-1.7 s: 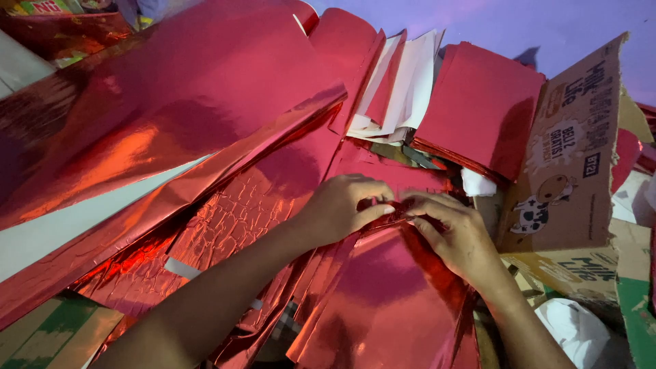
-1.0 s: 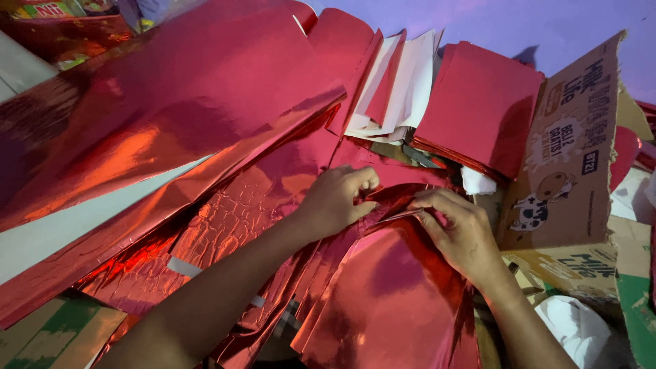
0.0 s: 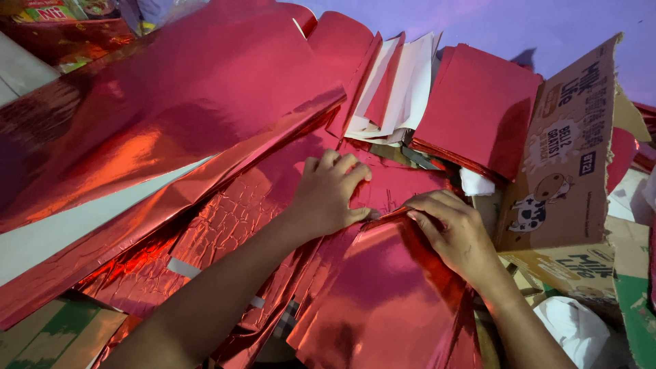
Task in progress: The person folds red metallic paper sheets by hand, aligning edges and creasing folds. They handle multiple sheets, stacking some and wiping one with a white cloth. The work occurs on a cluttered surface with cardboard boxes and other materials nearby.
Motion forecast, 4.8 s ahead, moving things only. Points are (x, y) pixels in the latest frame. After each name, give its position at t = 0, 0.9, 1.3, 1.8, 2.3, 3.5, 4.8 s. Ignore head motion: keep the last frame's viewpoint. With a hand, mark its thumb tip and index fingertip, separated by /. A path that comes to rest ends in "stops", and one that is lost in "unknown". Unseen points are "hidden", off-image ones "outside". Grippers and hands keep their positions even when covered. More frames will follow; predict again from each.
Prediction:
bunch of red foil sheets: (379, 295) (381, 290) (375, 249) (390, 223) (458, 160) (440, 169) (444, 143)
left hand: (366, 211)/(363, 183) (402, 221)/(399, 182) (374, 177)/(361, 194) (362, 157)/(373, 156) (390, 176)/(394, 153) (391, 182)/(381, 138) (378, 173)/(368, 129)
right hand: (410, 212)/(403, 208) (420, 206)/(423, 190) (433, 193)/(454, 156) (422, 199)/(446, 163) (454, 204)/(484, 187) (430, 204)/(436, 199) (454, 193)/(470, 182)

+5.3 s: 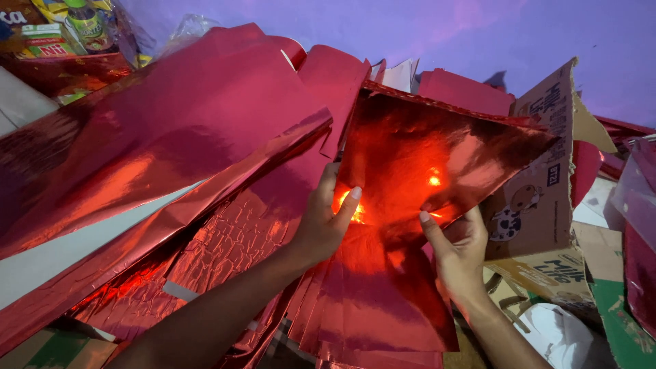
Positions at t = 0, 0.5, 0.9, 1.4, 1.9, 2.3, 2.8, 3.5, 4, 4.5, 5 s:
bunch of red foil sheets: (420, 164) (411, 164) (392, 151) (401, 143) (468, 135) (462, 133) (459, 123) (459, 128) stops
bunch of red foil sheets: (377, 295) (377, 295) (377, 295) (377, 295) (377, 295) (377, 295) (377, 295) (377, 295) (377, 295) (377, 295) (373, 266)
left hand: (362, 187)/(365, 168) (356, 182)/(362, 161) (345, 171)/(347, 155) (353, 178)/(356, 158) (357, 179)/(370, 172) (362, 182)/(374, 180) (360, 180)/(372, 180) (378, 207)/(382, 216) (362, 210)/(358, 182) (361, 221)/(357, 191) (358, 199)/(357, 172)
right hand: (421, 214)/(440, 198) (428, 207)/(443, 183) (407, 214)/(410, 190) (402, 214)/(390, 229) (459, 197)/(457, 200) (458, 181)/(454, 187) (460, 157)/(458, 158) (439, 203)/(436, 177) (380, 269)/(390, 202) (383, 249)/(395, 188) (405, 218)/(402, 200)

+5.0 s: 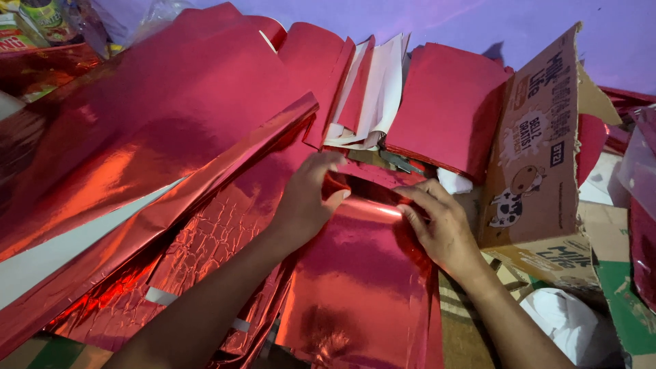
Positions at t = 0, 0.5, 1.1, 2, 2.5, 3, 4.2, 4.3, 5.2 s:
bunch of red foil sheets: (357, 272) (356, 272) (350, 270) (349, 273) (353, 267) (352, 238) (336, 277) (341, 277) (344, 284)
left hand: (347, 192)/(344, 163) (347, 185)/(334, 189) (350, 188)/(353, 180) (360, 189)/(337, 211) (356, 194)/(335, 213) (305, 150)/(320, 157) (361, 199)/(362, 180) (362, 202)/(348, 214) (357, 199)/(361, 194)
right hand: (397, 209)/(393, 190) (399, 203)/(402, 198) (400, 208)/(399, 203) (409, 202)/(400, 191) (404, 204)/(395, 201) (436, 212)/(428, 172) (390, 221)/(383, 200) (401, 209)/(391, 193) (399, 201)/(398, 196)

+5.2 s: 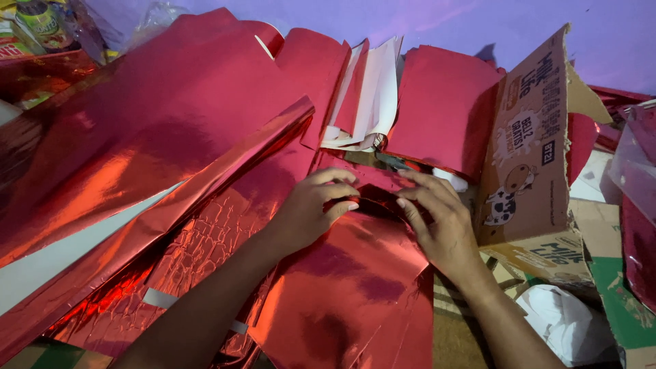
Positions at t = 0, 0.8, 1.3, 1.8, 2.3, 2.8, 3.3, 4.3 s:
bunch of red foil sheets: (343, 285) (345, 287) (344, 283) (346, 280) (340, 292) (342, 288) (342, 282) (335, 302)
left hand: (355, 200)/(358, 195) (353, 208)/(359, 211) (351, 196)/(356, 187) (351, 195)/(353, 184) (352, 226)/(358, 226) (349, 213)/(356, 206) (344, 199)/(352, 191) (344, 244)/(356, 240)
right hand: (397, 201)/(395, 197) (390, 223)/(390, 187) (400, 202)/(393, 196) (393, 217)/(385, 206) (429, 186)/(409, 172) (398, 226)/(396, 181) (416, 190)/(393, 200) (376, 239)/(380, 187)

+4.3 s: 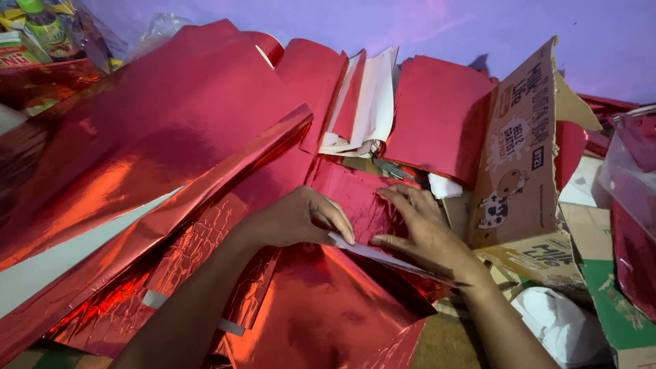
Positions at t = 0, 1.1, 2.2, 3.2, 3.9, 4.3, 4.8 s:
bunch of red foil sheets: (333, 302) (340, 286) (333, 299) (331, 296) (331, 297) (336, 286) (338, 289)
left hand: (342, 246)/(354, 242) (346, 221)/(346, 205) (334, 237)/(346, 237) (339, 244)/(348, 236) (338, 238)/(346, 236) (341, 227)/(344, 198) (332, 231)/(343, 221)
right hand: (374, 242)/(377, 191) (395, 209)/(390, 203) (389, 220)/(388, 190) (377, 237)/(382, 186) (385, 215)/(385, 186) (392, 217)/(384, 207) (411, 193)/(405, 200)

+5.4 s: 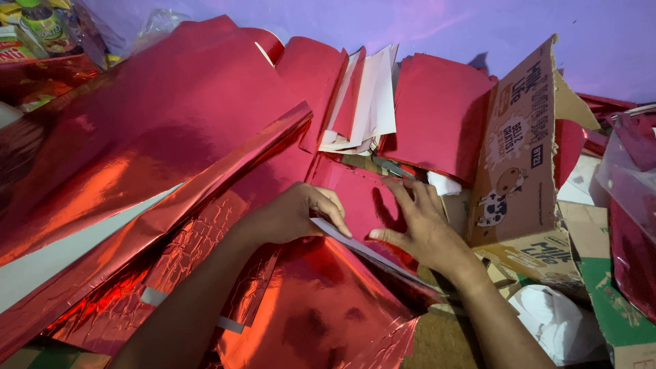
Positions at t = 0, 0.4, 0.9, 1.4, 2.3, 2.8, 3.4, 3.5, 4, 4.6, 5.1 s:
bunch of red foil sheets: (328, 297) (330, 297) (338, 283) (344, 254) (439, 157) (421, 142) (406, 177) (406, 171) (409, 161) (415, 156) (409, 151)
left hand: (334, 240)/(347, 236) (333, 236)/(345, 236) (337, 227)/(335, 162) (337, 170)/(332, 170) (360, 202)/(357, 174) (362, 199)/(352, 164) (354, 192)/(334, 161) (353, 185)/(346, 158) (349, 184)/(344, 162) (342, 181)/(351, 171) (343, 188)/(342, 167)
right hand: (370, 240)/(383, 183) (381, 217)/(389, 171) (401, 206)/(392, 204) (403, 238)/(398, 201) (440, 206)/(434, 241) (426, 211)/(431, 203) (407, 208)/(417, 199) (406, 208)/(419, 193) (417, 204)/(449, 163) (431, 206)/(431, 195) (422, 208)/(433, 212)

